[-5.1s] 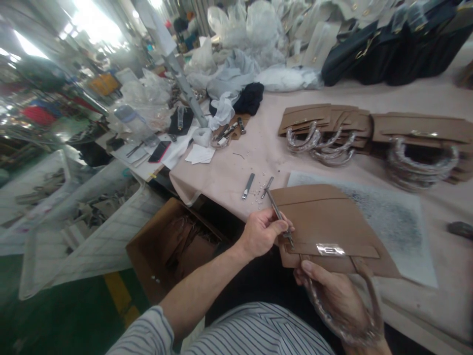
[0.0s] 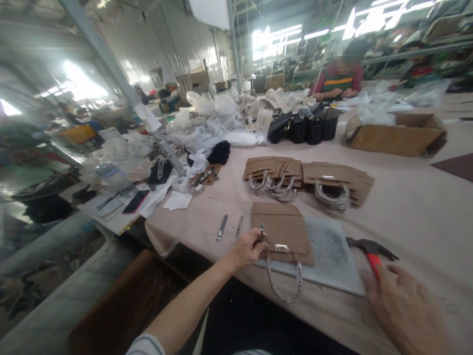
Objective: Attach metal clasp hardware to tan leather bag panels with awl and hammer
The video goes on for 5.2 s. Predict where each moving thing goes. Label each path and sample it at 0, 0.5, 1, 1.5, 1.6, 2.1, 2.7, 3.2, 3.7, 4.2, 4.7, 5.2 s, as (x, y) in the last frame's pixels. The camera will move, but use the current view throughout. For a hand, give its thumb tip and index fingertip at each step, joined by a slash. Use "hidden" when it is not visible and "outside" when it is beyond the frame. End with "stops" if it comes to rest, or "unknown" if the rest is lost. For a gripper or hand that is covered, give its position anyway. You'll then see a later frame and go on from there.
tan leather bag panel with handle: (282, 233) (282, 232) (284, 236) (282, 244) (283, 244) (284, 246) (280, 244) (277, 241) (275, 243) (269, 244) (266, 245) hidden
metal punch tool: (262, 234) (249, 227) (275, 231) (275, 236) (276, 235) (284, 236) (278, 234) (277, 234) (275, 233) stops
red and black claw hammer: (377, 268) (384, 285) stops
left hand: (265, 244)/(266, 238) (259, 231)/(257, 232) (286, 237)/(285, 235) (288, 241)/(283, 244) (288, 240)/(283, 243) (297, 242)/(294, 243) (288, 240)/(286, 242) (288, 240)/(286, 243) (287, 237)/(285, 241) (284, 242)/(281, 243) (279, 241)/(278, 242) (280, 242)/(280, 241)
right hand: (363, 273)/(364, 273) (286, 263)/(291, 248) (296, 290)/(303, 283) (303, 278)/(297, 282) (305, 278)/(299, 276) (297, 268)/(294, 268) (291, 267)/(287, 265) (288, 263)/(284, 263) (288, 265)/(283, 270) (284, 266)/(277, 267) (282, 269)/(278, 276) unknown

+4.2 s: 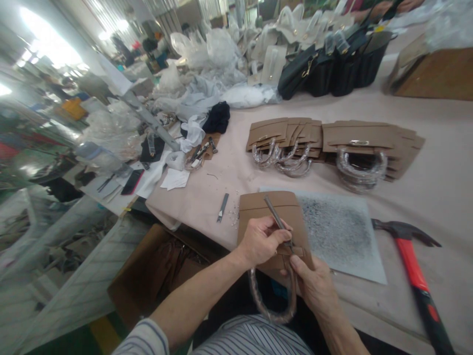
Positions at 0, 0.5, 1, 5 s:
tan leather bag panel with handle: (273, 233) (271, 234) hidden (264, 214)
metal punch tool: (279, 223) (275, 221) (277, 220) (291, 222)
right hand: (291, 257)/(283, 254) (289, 261)/(283, 265) unknown

